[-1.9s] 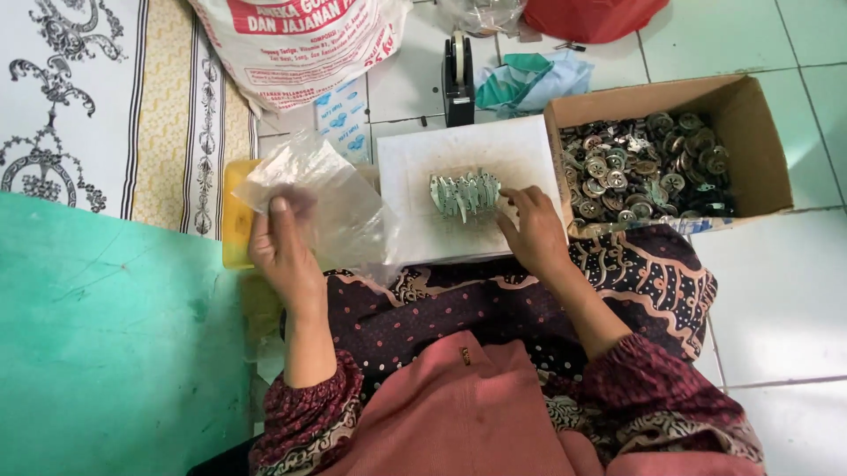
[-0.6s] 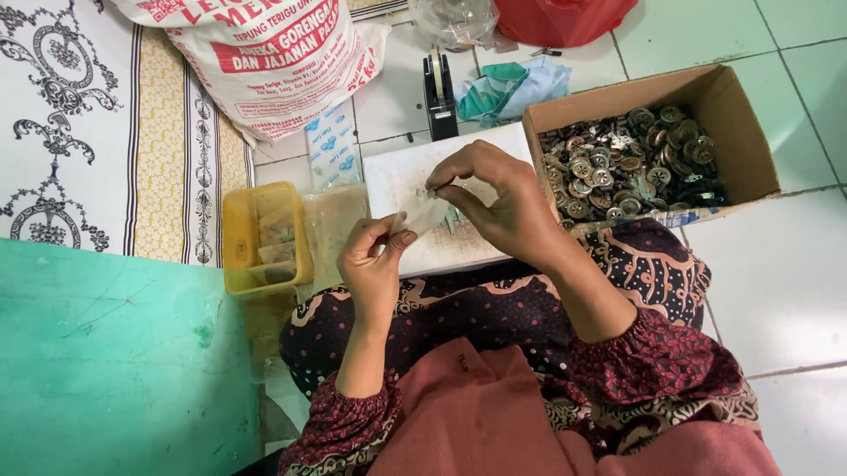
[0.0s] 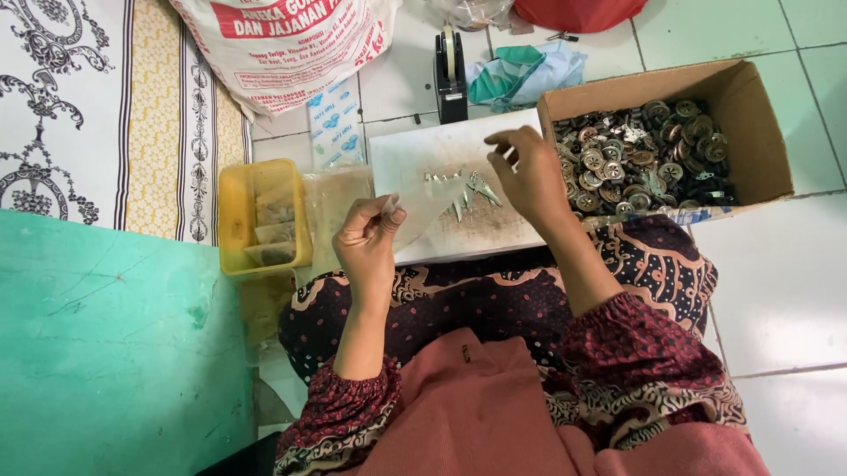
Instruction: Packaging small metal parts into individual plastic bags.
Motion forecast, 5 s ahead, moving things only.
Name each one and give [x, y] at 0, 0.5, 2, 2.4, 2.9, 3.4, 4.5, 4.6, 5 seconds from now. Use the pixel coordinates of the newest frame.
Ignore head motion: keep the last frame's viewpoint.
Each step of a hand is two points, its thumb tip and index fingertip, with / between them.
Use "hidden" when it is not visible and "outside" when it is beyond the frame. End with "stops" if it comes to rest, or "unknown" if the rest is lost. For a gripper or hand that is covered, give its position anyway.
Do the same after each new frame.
clear plastic bag: [426, 209] [415, 207] [410, 212] [397, 217] [401, 197] [403, 190] [436, 194] [433, 195] [422, 200]
small bunch of flat metal parts: hidden [472, 190] [414, 188] [391, 197] hidden hidden hidden hidden hidden
small bunch of flat metal parts: hidden hidden hidden hidden hidden [463, 188] [478, 147] [464, 153] [436, 174]
left hand: [405, 208]/[394, 200] [393, 199]/[390, 192] [400, 196]/[400, 197] [381, 198]/[386, 198] [378, 200]/[379, 194] [386, 196]/[385, 190] [418, 189]/[413, 183] [418, 189]/[413, 185] [411, 192]/[408, 189]
right hand: [489, 159]/[488, 143] [478, 197]/[482, 179] [431, 184]/[425, 181] [406, 200]/[410, 190] [447, 141]/[443, 128] [468, 202]/[470, 183] [470, 164]/[488, 146] [463, 162]/[470, 150] [447, 181]/[449, 173]

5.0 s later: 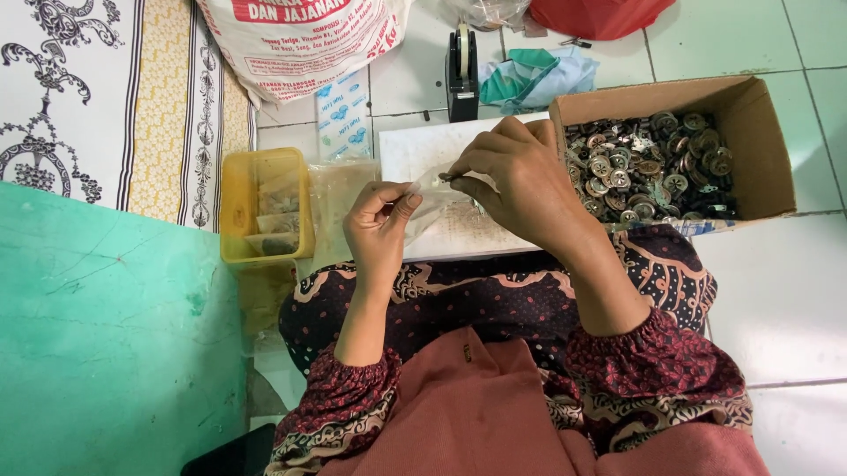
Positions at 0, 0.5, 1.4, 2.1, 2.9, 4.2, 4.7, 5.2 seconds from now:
clear plastic bag: [429, 201] [416, 200] [443, 186] [457, 176] [423, 201] [397, 188] [417, 179] [461, 181]
small bunch of flat metal parts: hidden hidden [474, 198] [517, 147] [426, 179] hidden hidden hidden
small bunch of flat metal parts: hidden hidden hidden hidden hidden [450, 188] [464, 183] [495, 183]
left hand: [419, 192]/[415, 189] [389, 188]/[388, 184] [423, 183]/[421, 181] [420, 185]/[417, 181] [415, 186]/[408, 179] [373, 194]/[374, 191] [404, 188]/[404, 186] [442, 182]/[441, 177]
right hand: [456, 183]/[458, 176] [450, 148]/[453, 129] [483, 208]/[483, 196] [523, 147]/[524, 136] [443, 165]/[439, 166] [461, 147]/[460, 127] [473, 202]/[463, 192] [497, 196]/[501, 178]

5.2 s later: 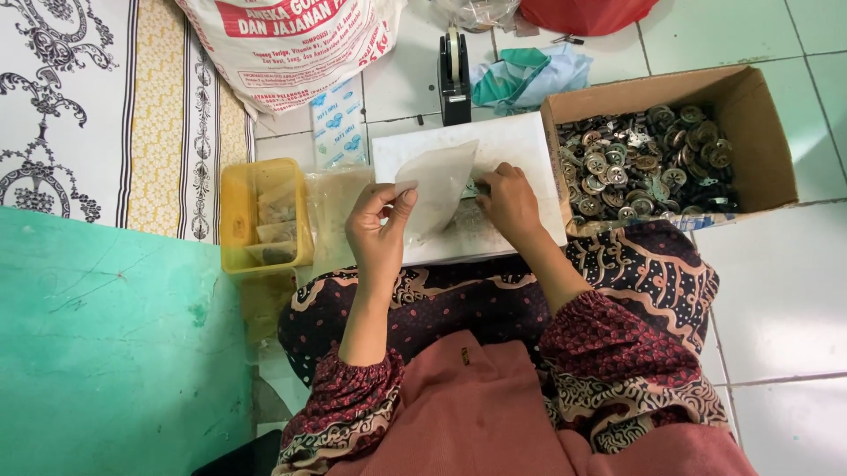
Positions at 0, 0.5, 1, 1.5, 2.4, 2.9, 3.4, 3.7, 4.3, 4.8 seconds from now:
clear plastic bag: [434, 188] [423, 192] [416, 191] [422, 188] [407, 205] [412, 186] [414, 189] [417, 189] [420, 191] [411, 194]
small bunch of flat metal parts: [476, 188] [474, 190] [475, 174] [469, 121] [393, 187] hidden hidden hidden hidden hidden
flat metal part: hidden hidden hidden hidden hidden hidden [457, 193] [460, 190] [452, 141] hidden
left hand: [415, 190]/[414, 185] [401, 195]/[404, 188] [389, 196]/[390, 188] [402, 195]/[395, 191] [395, 195]/[392, 191] [393, 196]/[390, 193] [396, 196]/[392, 195] [399, 197]/[396, 195] [402, 197]/[396, 195] [389, 201]/[385, 200]
right hand: [481, 201]/[484, 182] [486, 204]/[485, 185] [486, 182]/[485, 168] [491, 88]/[500, 73] [411, 170]/[409, 168] [439, 134]/[435, 129] [468, 202]/[470, 191] [468, 204]/[470, 190] [449, 147]/[463, 132] [441, 126]/[434, 121]

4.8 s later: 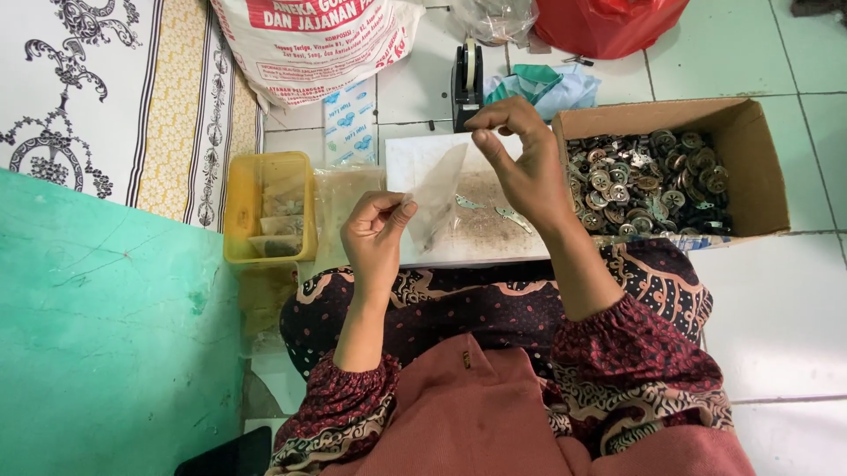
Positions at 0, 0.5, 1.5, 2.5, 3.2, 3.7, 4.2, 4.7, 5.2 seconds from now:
clear plastic bag: [435, 196] [432, 208] [458, 220] [476, 206] [453, 211] [457, 209] [476, 210] [492, 193] [484, 183]
small bunch of flat metal parts: [494, 212] [502, 214] [512, 217] [530, 168] [485, 183] hidden hidden hidden hidden
left hand: [413, 201]/[409, 200] [410, 211]/[404, 211] [426, 213]/[421, 211] [442, 194]/[437, 192] [432, 199]/[428, 196] [422, 197]/[418, 195] [471, 244]/[474, 234] [506, 233]/[491, 197] [496, 224]/[498, 194]
right hand: [475, 132]/[468, 127] [464, 206]/[444, 209] [519, 229]/[519, 217] [518, 165]/[539, 152] [466, 189]/[483, 177] [448, 220]/[464, 150] [489, 200]/[491, 199] [503, 170]/[502, 165] [505, 160]/[523, 123]

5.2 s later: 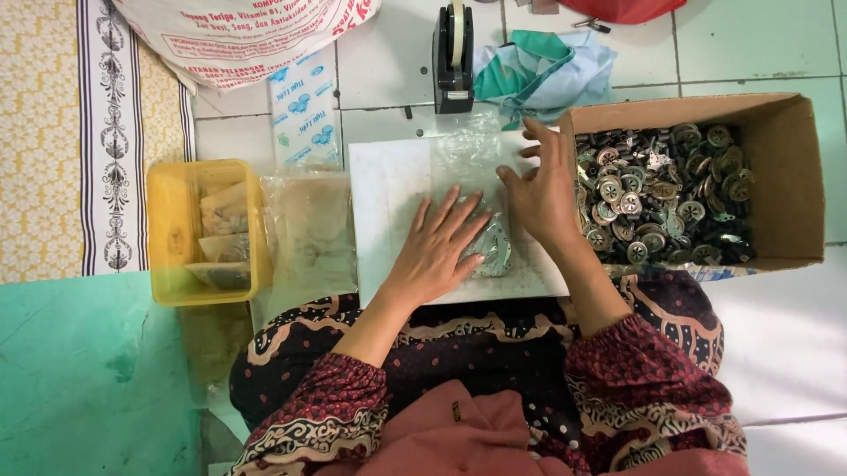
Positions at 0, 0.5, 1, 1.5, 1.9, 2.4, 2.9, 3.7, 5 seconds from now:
clear plastic bag: [472, 198] [469, 200] [474, 219] [469, 219] [473, 216] [471, 213] [466, 217] stops
left hand: [484, 255]/[489, 213] [489, 251]/[491, 206] [454, 206]/[462, 186] [433, 194]/[431, 152] [442, 172]/[446, 167] [442, 170]/[441, 152] [440, 174]/[437, 171] [431, 189]/[436, 181] [431, 194]/[438, 190]
right hand: [501, 167]/[529, 119] [467, 160]/[479, 109] [484, 167]/[486, 158] [506, 178]/[495, 139] [494, 163]/[486, 168] [500, 171]/[487, 178] [476, 176]/[482, 159] [481, 181]/[480, 176] [488, 193]/[484, 182]

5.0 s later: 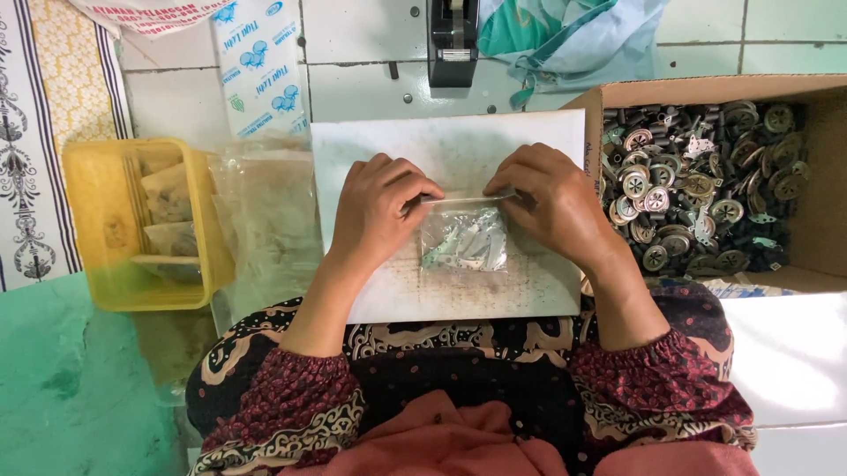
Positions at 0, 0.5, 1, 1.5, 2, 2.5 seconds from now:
clear plastic bag: [463, 235] [462, 238] [462, 241] [464, 259] stops
left hand: [427, 196]/[435, 196] [444, 217]/[439, 198] [447, 220]/[446, 207] [431, 248]/[449, 243] [432, 247]/[445, 244] [441, 259]/[448, 258]
right hand: [497, 200]/[494, 189] [494, 216]/[491, 191] [490, 219]/[493, 202] [499, 236]/[491, 236] stops

